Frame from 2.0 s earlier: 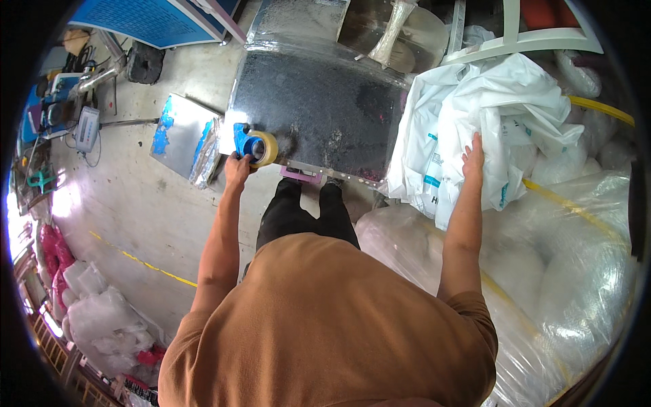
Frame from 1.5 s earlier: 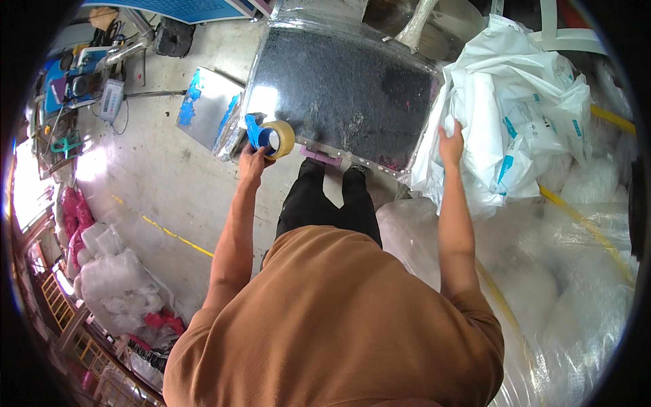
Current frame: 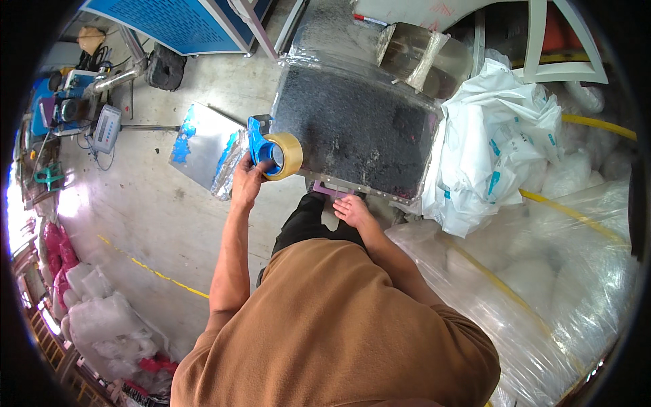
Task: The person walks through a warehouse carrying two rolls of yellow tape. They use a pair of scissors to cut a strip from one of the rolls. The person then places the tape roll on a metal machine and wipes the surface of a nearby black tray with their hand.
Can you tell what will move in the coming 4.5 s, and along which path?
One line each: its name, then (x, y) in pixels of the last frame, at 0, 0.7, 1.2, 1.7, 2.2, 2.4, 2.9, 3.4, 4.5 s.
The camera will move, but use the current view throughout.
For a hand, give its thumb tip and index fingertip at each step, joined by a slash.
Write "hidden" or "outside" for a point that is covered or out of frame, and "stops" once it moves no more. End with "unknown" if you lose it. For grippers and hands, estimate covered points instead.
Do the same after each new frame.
blue tape dispenser with yellow tape roll: (276, 152) (234, 132) (186, 134) (178, 146) (182, 155) (197, 149) (303, 146) (371, 189) (415, 225)
clear hinged bin lid: (352, 130) (356, 129) (364, 106) (370, 46) (377, 34) (388, 38) stops
left hand: (266, 162)/(267, 153) (229, 144)/(228, 131) (184, 147)/(183, 130) (176, 163)/(173, 145) (182, 168)/(179, 154) (194, 160)/(192, 146) (291, 157)/(291, 144) (356, 192)/(352, 179) (306, 130)/(279, 104)
right hand: (345, 197)/(341, 199) (373, 203)/(364, 205) (441, 163)/(410, 152) (492, 46)/(458, 30) (481, 8)/(452, 0) (478, 39)/(454, 31) (375, 154)/(365, 150) (416, 174)/(398, 172) (419, 240)/(419, 225)

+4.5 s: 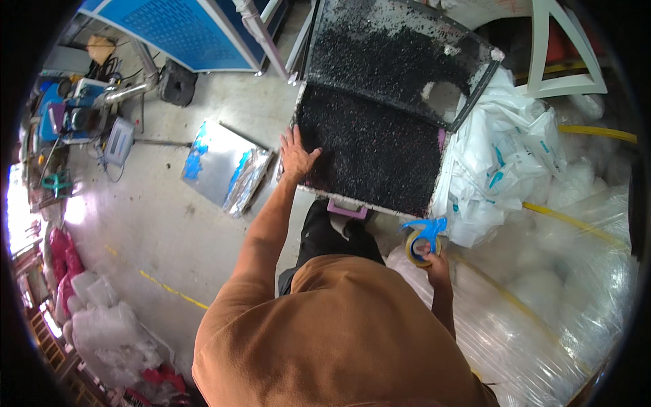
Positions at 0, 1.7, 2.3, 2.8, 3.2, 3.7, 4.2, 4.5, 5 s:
blue tape dispenser with yellow tape roll: (424, 241) (395, 279) (396, 276) (396, 277) (394, 283) (392, 285) stops
left hand: (320, 150)/(294, 125) (402, 112)/(417, 102) (347, 78)/(318, 64) (410, 125)/(399, 98) (421, 117)/(432, 108) (432, 92)/(445, 77) (422, 114)/(442, 103) (426, 125)/(449, 114) (413, 121)/(421, 116)
right hand: (428, 256)/(428, 241) (394, 290)/(394, 281) (396, 289)/(397, 276) (396, 289)/(396, 278) (394, 293)/(395, 282) (392, 295)/(392, 285) stops

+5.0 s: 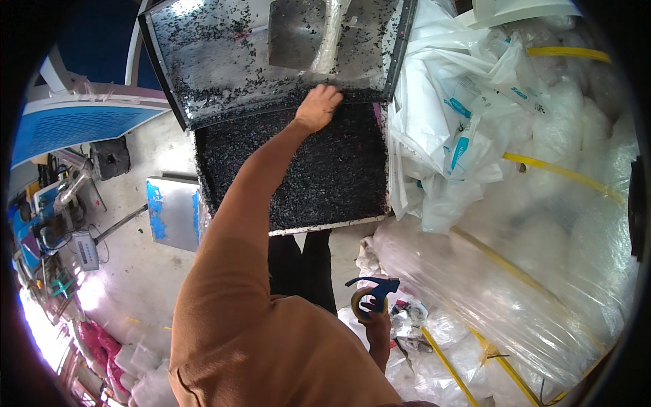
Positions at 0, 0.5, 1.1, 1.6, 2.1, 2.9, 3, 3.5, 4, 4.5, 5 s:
blue tape dispenser with yellow tape roll: (371, 299) (373, 291) (372, 296) (367, 297) (363, 295) (363, 286) (361, 282) (330, 255) (308, 238) (289, 223) (297, 222)
left hand: (332, 105)/(340, 96) (278, 100)/(240, 93) (365, 108)/(374, 96) (308, 132)/(312, 104) (286, 126)/(265, 100) (288, 155)/(289, 148) (277, 160)/(271, 159) (239, 186)/(238, 179) (234, 216)/(238, 208) (226, 196)/(226, 192) (242, 187)/(240, 187)
right hand: (368, 310)/(373, 297) (369, 304)/(373, 291) (371, 306)/(374, 295) (370, 306)/(370, 295) (370, 305)/(369, 293) (362, 302)/(366, 285) (363, 295)/(365, 281) (334, 270)/(339, 250) (308, 245)/(313, 230) (292, 221)/(301, 218) (297, 233)/(307, 230)

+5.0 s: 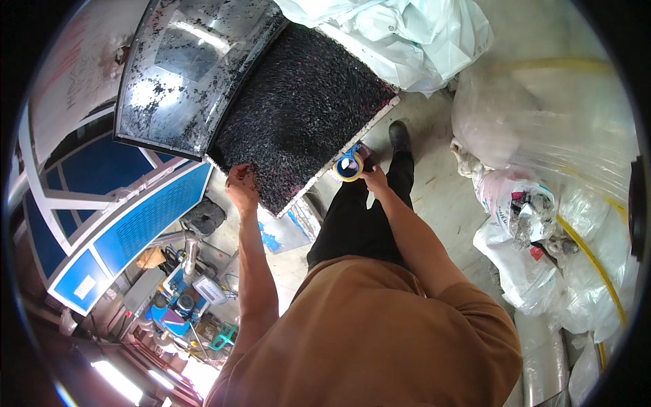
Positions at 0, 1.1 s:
blue tape dispenser with yellow tape roll: (350, 164) (339, 179)
left hand: (247, 168)/(247, 169) (290, 222)/(290, 227)
right hand: (358, 174)/(371, 166) (423, 120)/(416, 112)

